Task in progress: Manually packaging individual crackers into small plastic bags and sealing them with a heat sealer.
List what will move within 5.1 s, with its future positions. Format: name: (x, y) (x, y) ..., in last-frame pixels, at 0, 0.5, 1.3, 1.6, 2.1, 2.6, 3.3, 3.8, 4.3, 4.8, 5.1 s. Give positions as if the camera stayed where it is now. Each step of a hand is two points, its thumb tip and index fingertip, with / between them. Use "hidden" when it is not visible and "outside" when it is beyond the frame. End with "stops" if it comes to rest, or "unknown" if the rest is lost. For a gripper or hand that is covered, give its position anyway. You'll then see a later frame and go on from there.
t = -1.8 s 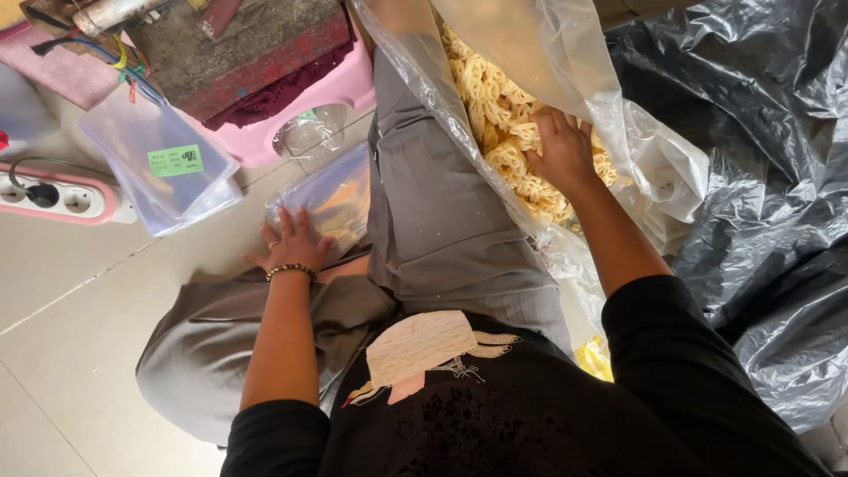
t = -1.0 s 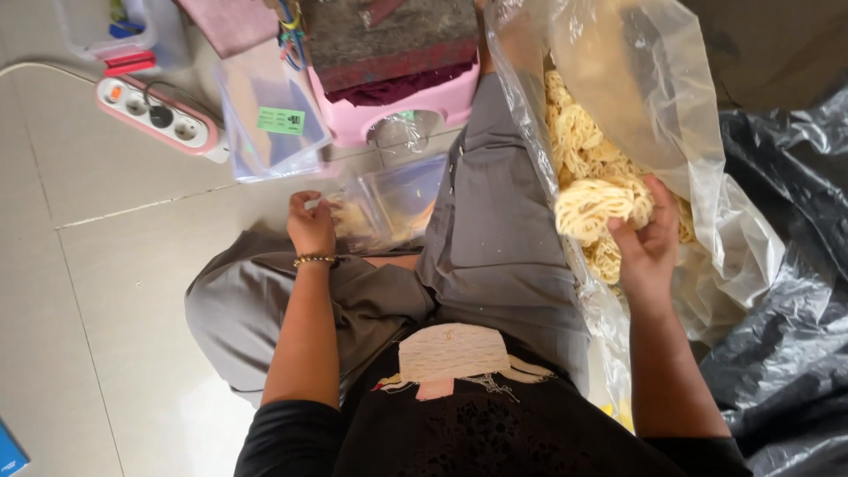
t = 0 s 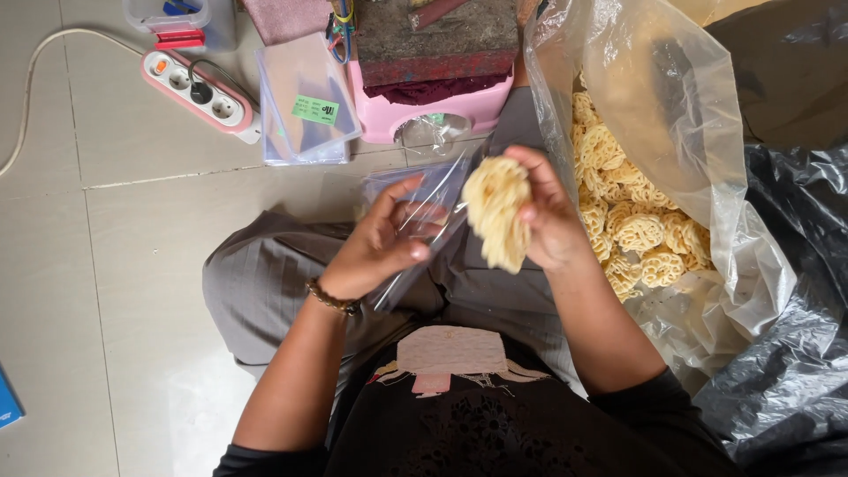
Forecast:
small clear plastic bag: (421, 232) (412, 235) (444, 268) (447, 250) (443, 222) (461, 243) (480, 313) (466, 311) (458, 284) (482, 267) (486, 292)
round lattice cracker: (493, 192) (531, 182) (487, 219) (456, 216) (440, 214) (446, 264) (466, 344) (456, 351) (456, 326) stops
round lattice cracker: (504, 236) (545, 157) (531, 177) (501, 198) (492, 199) (493, 213) (481, 310) (462, 315) (456, 286) (474, 269) (478, 294)
round lattice cracker: hidden hidden hidden hidden hidden hidden hidden (614, 178) (629, 185) (545, 249) (535, 247)
left hand: (431, 248)/(424, 174) (393, 205)/(368, 167) (427, 222)/(441, 216) (425, 217)/(442, 199) (426, 221)/(437, 180) (451, 241)/(436, 151) (472, 352)/(477, 288) (464, 345)/(478, 292) (462, 317)/(459, 248) (474, 305)/(478, 226) (475, 323)/(482, 266)
right hand: (517, 213)/(505, 149) (558, 174)/(570, 138) (506, 219)/(534, 200) (473, 229)/(484, 218) (510, 219)/(510, 209) (498, 219)/(504, 193) (492, 291)/(490, 284) (604, 188)/(614, 171) (658, 191)/(655, 186) (575, 239)/(560, 216) (558, 229)/(542, 212)

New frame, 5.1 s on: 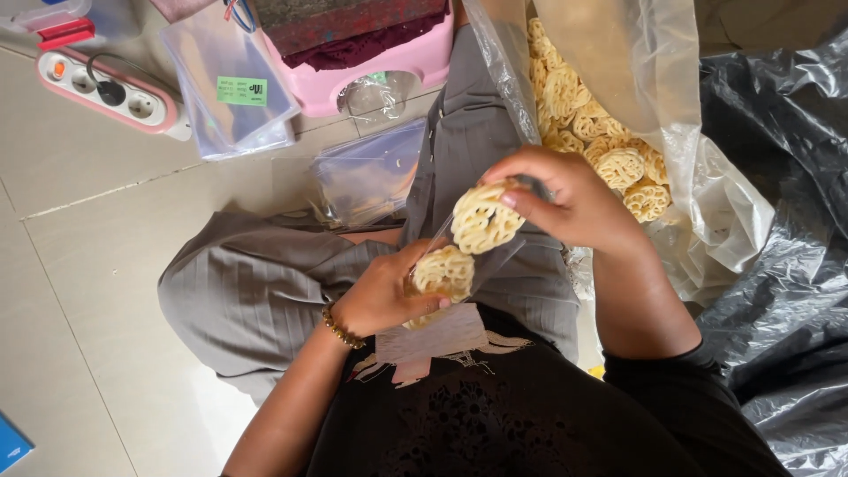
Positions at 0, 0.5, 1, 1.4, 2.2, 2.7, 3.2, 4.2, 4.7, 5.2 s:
small clear plastic bag: (450, 269) (444, 276) (445, 257) (437, 253) (425, 217) (366, 34) (348, 7) (342, 119) (374, 230) (429, 421)
round lattice cracker: (424, 314) (440, 323) (448, 296) hidden hidden (365, 79) (362, 70) hidden hidden hidden
round lattice cracker: (443, 273) (443, 292) (446, 275) hidden hidden (365, 53) (352, 23) hidden hidden hidden
round lattice cracker: (488, 217) (448, 254) (444, 251) (437, 251) (425, 217) (368, 20) outside (362, 110) (380, 229) hidden
left hand: (443, 304)/(442, 243) (453, 288)/(452, 248) (455, 275)/(431, 196) (388, 236)/(395, 218) (372, 211)/(380, 195) (309, 20)/(309, 15) outside (332, 85)/(338, 84) (314, 215)/(328, 212) outside
right hand: (509, 194)/(488, 179) (469, 254)/(478, 248) (487, 222)/(475, 180) (490, 213)/(487, 201) (469, 208)/(467, 205) outside outside (347, 84)/(328, 66) (431, 177)/(419, 177) (439, 313)/(411, 312)

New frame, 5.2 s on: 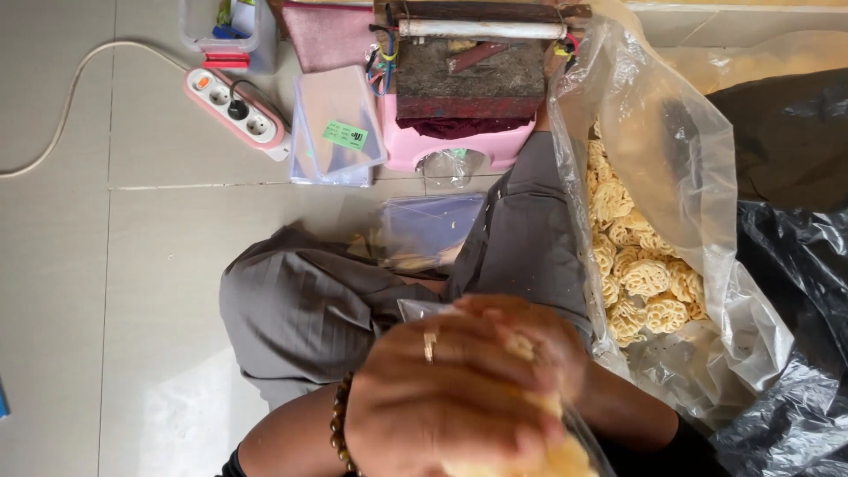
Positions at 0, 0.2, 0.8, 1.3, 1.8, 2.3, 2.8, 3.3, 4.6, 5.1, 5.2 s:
small clear plastic bag: (519, 404) (511, 402) (233, 154) hidden hidden hidden hidden hidden hidden hidden hidden
small clear plastic bag: hidden hidden hidden hidden (426, 221) (441, 253) (523, 327) (502, 273) (435, 292) (468, 285) (467, 282)
round lattice cracker: hidden hidden hidden hidden hidden (617, 265) (610, 266) (624, 255) (561, 219) (500, 258) (495, 253)
round lattice cracker: hidden hidden hidden hidden hidden hidden hidden hidden (598, 234) (532, 287) (515, 287)
left hand: (485, 465)/(527, 445) outside (235, 312)/(197, 300) (367, 263)/(353, 243) (419, 250)/(405, 217) (434, 239)/(451, 237) (489, 305)/(493, 250) (457, 254)/(464, 233) (439, 248)/(444, 212) (454, 241)/(475, 249) (454, 244)/(476, 248)
right hand: (508, 338)/(489, 328) (488, 379)/(481, 342) (339, 217)/(308, 150) (524, 239)/(522, 220) (646, 286)/(676, 274) (619, 269)/(632, 265) (598, 278)/(624, 260) (616, 268)/(642, 251) (573, 256)/(608, 215) (518, 308)/(544, 265) (507, 303)/(528, 272)

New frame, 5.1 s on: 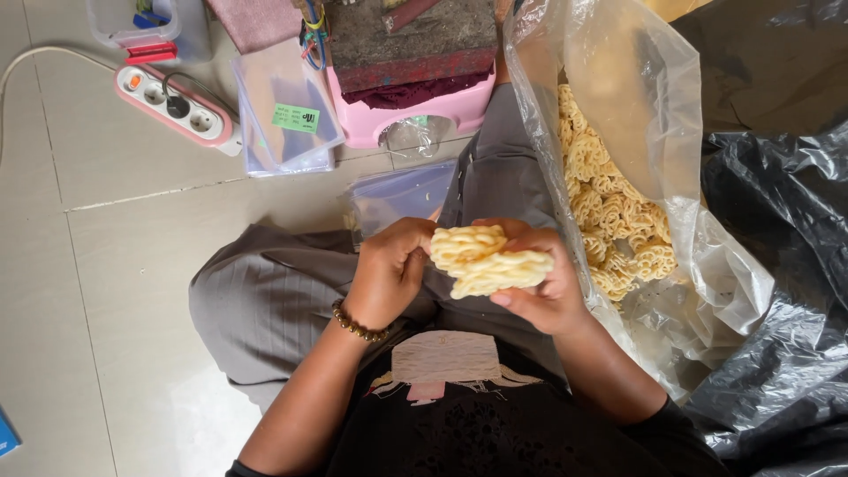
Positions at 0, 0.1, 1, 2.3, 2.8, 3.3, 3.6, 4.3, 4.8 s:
small clear plastic bag: (437, 278) (436, 275) (441, 273) (431, 273) (473, 288) (472, 294) (467, 280) (470, 255) (471, 258)
round lattice cracker: (466, 245) (461, 240) (445, 251) (425, 279) (458, 303) (465, 332) (467, 322) hidden hidden
round lattice cracker: (504, 272) (486, 274) (464, 311) (462, 247) (487, 281) (464, 296) (458, 289) (457, 258) (457, 264)
round lattice cracker: hidden hidden hidden hidden hidden hidden hidden (590, 214) (515, 235)
left hand: (416, 234)/(439, 239) (417, 236)/(440, 238) (420, 264)/(432, 227) (445, 271)/(434, 181) (443, 310)/(444, 280) (467, 329)/(474, 301) (457, 313)/(468, 281) (462, 284)/(451, 216) (458, 293)/(457, 229)
right hand: (492, 296)/(512, 248) (481, 292)/(497, 256) (474, 314)/(467, 293) (481, 254)/(476, 230) (506, 280)/(504, 259) (497, 258)/(495, 258) (588, 188)/(590, 184) (587, 232)/(595, 211) (531, 245)/(523, 203)

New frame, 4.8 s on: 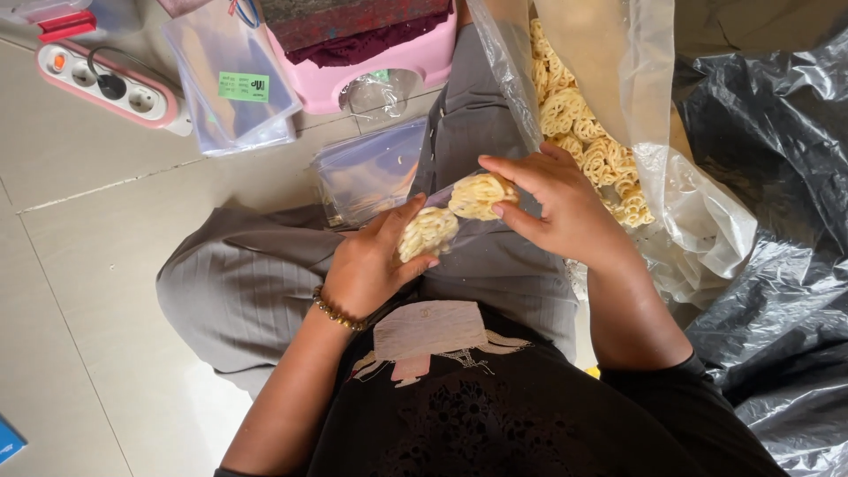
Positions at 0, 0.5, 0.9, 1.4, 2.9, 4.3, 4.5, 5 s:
small clear plastic bag: (440, 225) (450, 237) (443, 267) (428, 246) (374, 75) (341, 30) (361, 107) (397, 244)
round lattice cracker: hidden (439, 275) (438, 309) hidden hidden (351, 91) hidden hidden
round lattice cracker: (427, 233) (437, 246) (443, 280) hidden hidden (345, 53) hidden hidden
round lattice cracker: (482, 196) (465, 213) (447, 248) (428, 250) (374, 75) (335, 2) (350, 58) (399, 246)
left hand: (431, 263)/(421, 195) (450, 266)/(438, 209) (448, 235)/(453, 210) (394, 224)/(405, 178) (312, 71)/(316, 78) outside (341, 73)/(351, 77) (372, 222)/(378, 225)
right hand: (501, 205)/(487, 160) (489, 228)/(482, 194) (475, 211)/(470, 216) (489, 200)/(483, 193) (427, 19)/(428, 27) outside (352, 70)/(348, 63) (425, 211)/(406, 204)

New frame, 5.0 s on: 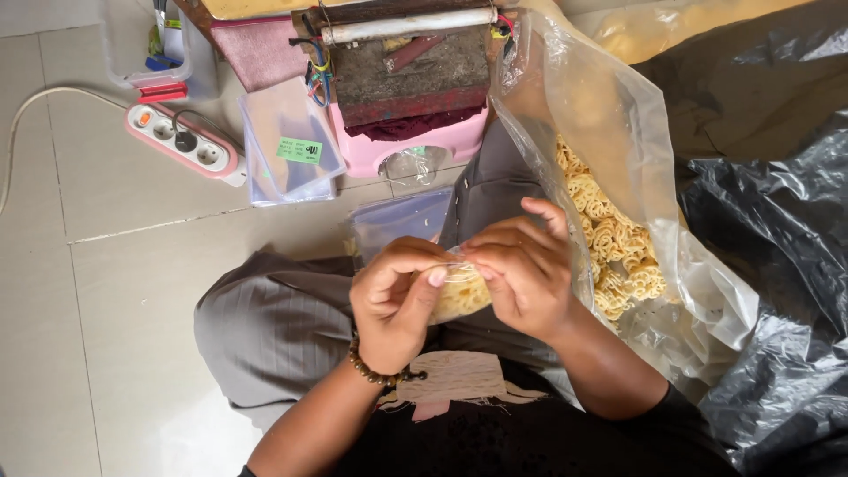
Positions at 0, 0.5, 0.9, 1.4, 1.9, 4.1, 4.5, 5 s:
small clear plastic bag: (457, 288) (515, 415) outside (91, 160) hidden hidden hidden hidden
large clear sack of crackers: (612, 199) (612, 199) (612, 199) (612, 199) (612, 199) (639, 245) stops
left hand: (441, 266)/(445, 269) outside/(492, 422) outside (216, 376)/(178, 359) (316, 302)/(292, 286) (366, 244)/(359, 223) (369, 245)/(364, 223) (394, 249)/(390, 231)
right hand: (483, 262)/(465, 255) (497, 342)/(460, 327) (441, 384)/(405, 378) (209, 197)/(203, 127) (499, 230)/(493, 218) (728, 189)/(766, 166) (583, 254)/(605, 224) (598, 266)/(624, 231)

